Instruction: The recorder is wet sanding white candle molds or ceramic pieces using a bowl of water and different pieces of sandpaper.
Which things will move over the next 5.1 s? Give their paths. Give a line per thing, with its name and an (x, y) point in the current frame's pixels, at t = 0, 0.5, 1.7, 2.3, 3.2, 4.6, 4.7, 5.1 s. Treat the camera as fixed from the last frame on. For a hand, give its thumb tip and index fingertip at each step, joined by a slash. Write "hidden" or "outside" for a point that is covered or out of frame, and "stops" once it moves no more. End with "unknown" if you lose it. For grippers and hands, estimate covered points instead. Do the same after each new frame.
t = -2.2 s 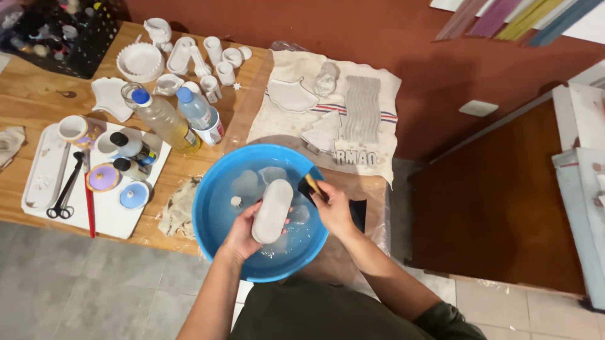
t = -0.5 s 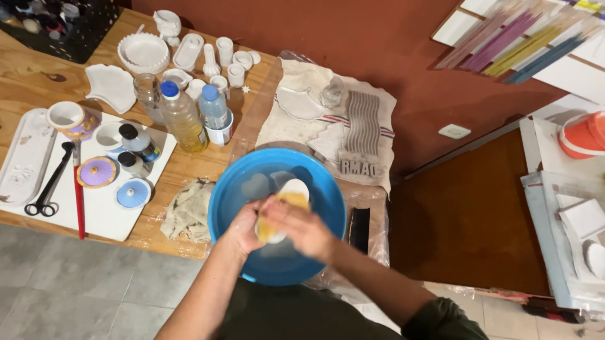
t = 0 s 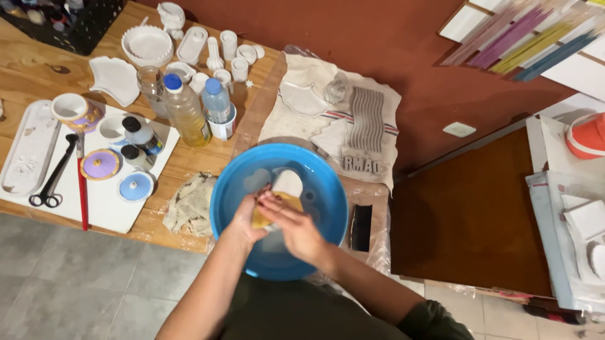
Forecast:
white oval plaster tray: (282, 200) (282, 205) (277, 202) (280, 203) (280, 202) (291, 194) stops
black sandpaper with yellow backing: (276, 210) (279, 228) (305, 227) (311, 208) (312, 197) (306, 204) stops
left hand: (266, 187)/(275, 191) (273, 190)/(281, 178) (265, 187)/(281, 175) (268, 190)/(281, 176) (279, 195)/(278, 174) (295, 211)/(302, 190) (295, 210)/(301, 187) (294, 207)/(300, 185)
right hand: (284, 218)/(262, 207) (293, 238)/(264, 226) (310, 231)/(289, 223) (317, 217)/(300, 204) (315, 197)/(307, 189) (310, 198)/(304, 178) (311, 199)/(305, 179) (310, 198)/(301, 185)

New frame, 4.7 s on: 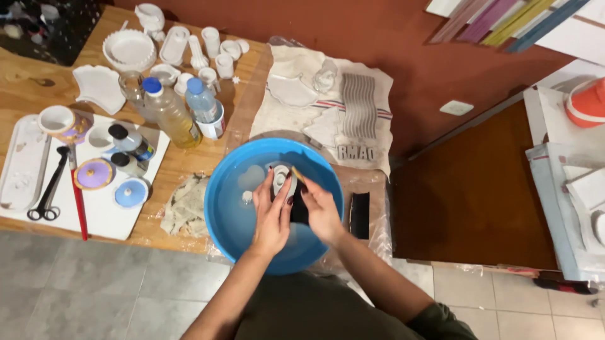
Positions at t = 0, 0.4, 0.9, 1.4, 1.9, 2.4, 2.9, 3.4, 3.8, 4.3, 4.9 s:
white oval plaster tray: (282, 185) (281, 183) (282, 183) (277, 200) (277, 206) (276, 209) (273, 209) (273, 208) (276, 205) (275, 204) (273, 200)
black sandpaper with yellow backing: (299, 195) (299, 193) (300, 192) (312, 173) (280, 180) (279, 181) (278, 182) (280, 179) (277, 175) (282, 171) (276, 171)
left hand: (287, 203)/(291, 179) (287, 200)/(290, 177) (287, 201)/(292, 176) (274, 191)/(274, 171) (268, 189)/(275, 170) (265, 190)/(279, 177) (264, 190)/(277, 177) (264, 191)/(277, 175) (267, 191)/(275, 176) (270, 194)/(276, 175) (270, 196)/(271, 176)
right hand: (303, 191)/(297, 171) (303, 190)/(293, 177) (304, 189)/(294, 178) (322, 182)/(315, 162) (301, 193)/(281, 174) (291, 200)/(278, 178) (296, 195)/(279, 177) (299, 196)/(280, 175) (299, 190)/(281, 171) (301, 186)/(287, 165) (299, 189)/(283, 168)

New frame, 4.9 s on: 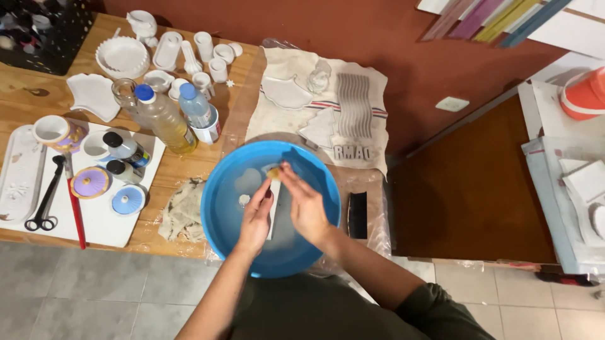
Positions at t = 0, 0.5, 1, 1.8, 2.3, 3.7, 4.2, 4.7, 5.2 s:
white oval plaster tray: (273, 203) (272, 206) (267, 197) (275, 196) (266, 190) (276, 207) stops
black sandpaper with yellow backing: (275, 174) (276, 169) (283, 171) (286, 169) (280, 188) (277, 178) (278, 182) (272, 187) (274, 187)
left hand: (270, 199)/(270, 179) (255, 187)/(273, 177) (251, 182)/(263, 167) (256, 184)/(265, 172) (250, 183)/(264, 166) (264, 191)/(281, 188) (267, 190)/(281, 185) stops
right hand: (298, 191)/(281, 171) (298, 177)/(280, 164) (309, 190)/(286, 169) (304, 188)/(290, 166) (300, 207)/(283, 188) (297, 201)/(274, 185) (290, 205)/(272, 193) (294, 212)/(268, 199) (287, 209)/(267, 199)

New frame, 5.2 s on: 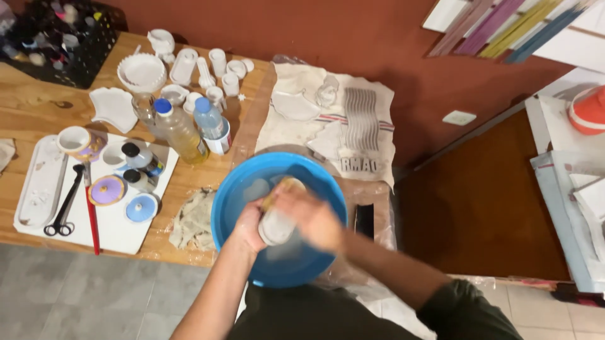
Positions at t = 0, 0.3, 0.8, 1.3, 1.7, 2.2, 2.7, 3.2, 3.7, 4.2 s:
white oval plaster tray: (282, 212) (281, 212) (276, 207) (275, 211) (273, 209) (287, 216) (283, 222) (282, 220) (292, 206) (269, 205)
black sandpaper with yellow backing: (281, 193) (290, 190) (292, 211) (296, 203) (289, 230) (351, 205) (346, 211) (327, 208) (312, 206) (320, 193)
left hand: (273, 194)/(287, 188) (267, 187)/(287, 185) (266, 189)/(280, 181) (265, 193)/(280, 183) (264, 191)/(276, 179) (298, 225)/(295, 204) (292, 227)/(297, 207) (276, 203)/(281, 200) (285, 221)/(279, 189) (253, 191)/(277, 187)
right hand: (293, 214)/(273, 204) (313, 205)/(290, 193) (310, 236)/(288, 224) (311, 216)/(296, 208) (302, 242)/(289, 235) (360, 215)/(354, 201) (354, 217)/(350, 204) (338, 203)/(333, 198) (312, 201)/(306, 205) (329, 192)/(325, 188)

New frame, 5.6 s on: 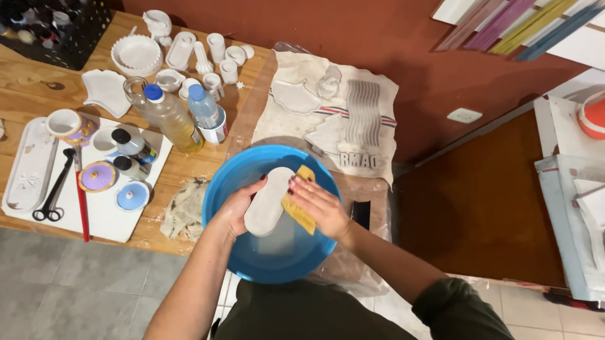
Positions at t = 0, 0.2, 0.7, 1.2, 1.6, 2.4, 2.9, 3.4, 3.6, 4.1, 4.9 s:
white oval plaster tray: (269, 201) (269, 201) (270, 205) (271, 201) (272, 201) (268, 197) (273, 199) (291, 197) (296, 195) (300, 195) (299, 191)
black sandpaper with yellow backing: (302, 199) (299, 199) (302, 198) (302, 195) (287, 228) (293, 225) (300, 221) (305, 183) (308, 181) (313, 178) (312, 174)
left hand: (264, 179)/(278, 183) (264, 179)/(278, 184) (267, 184)/(284, 186) (267, 182)/(282, 185) (266, 181)/(283, 185) (253, 181)/(274, 178) (256, 183)/(275, 175) (292, 212)/(290, 189) (297, 215)/(300, 191) (300, 215)/(309, 195) (300, 212)/(309, 190)
right hand: (297, 215)/(287, 204) (297, 215)/(285, 206) (300, 214)/(287, 204) (290, 233)/(277, 223) (289, 229)/(277, 221) (297, 228)/(285, 211) (301, 223)/(295, 207) (305, 182)/(295, 183) (305, 186)/(293, 185) (326, 179)/(312, 189) (326, 180)/(316, 197)

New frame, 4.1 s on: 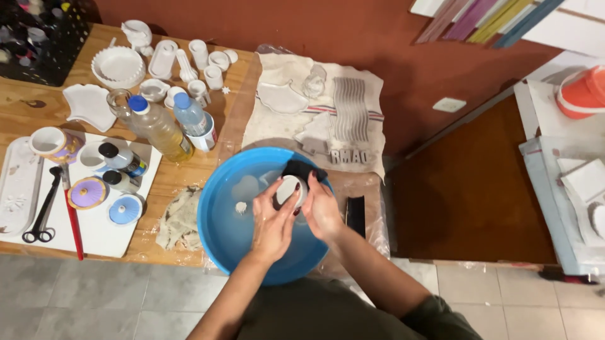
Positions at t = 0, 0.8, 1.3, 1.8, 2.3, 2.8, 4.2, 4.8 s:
white oval plaster tray: (291, 193) (290, 189) (284, 188) (284, 189) (278, 202) (280, 216) (272, 213) (262, 209)
black sandpaper with yellow backing: (303, 176) (302, 171) (300, 174) (297, 172) (320, 174) (290, 180) (315, 174) (303, 198)
left hand: (292, 213)/(300, 192) (293, 210)/(299, 187) (291, 206)/(294, 182) (291, 209)/(294, 183) (275, 190)/(281, 172) (274, 196)/(285, 189) (258, 194)/(274, 188) (251, 194)/(261, 185)
right hand: (316, 176)/(303, 186) (316, 176)/(307, 194) (310, 177)/(301, 199) (306, 176)/(288, 188) (329, 177)/(319, 165) (296, 198)/(283, 182) (315, 181)/(307, 164) (311, 198)/(312, 203)

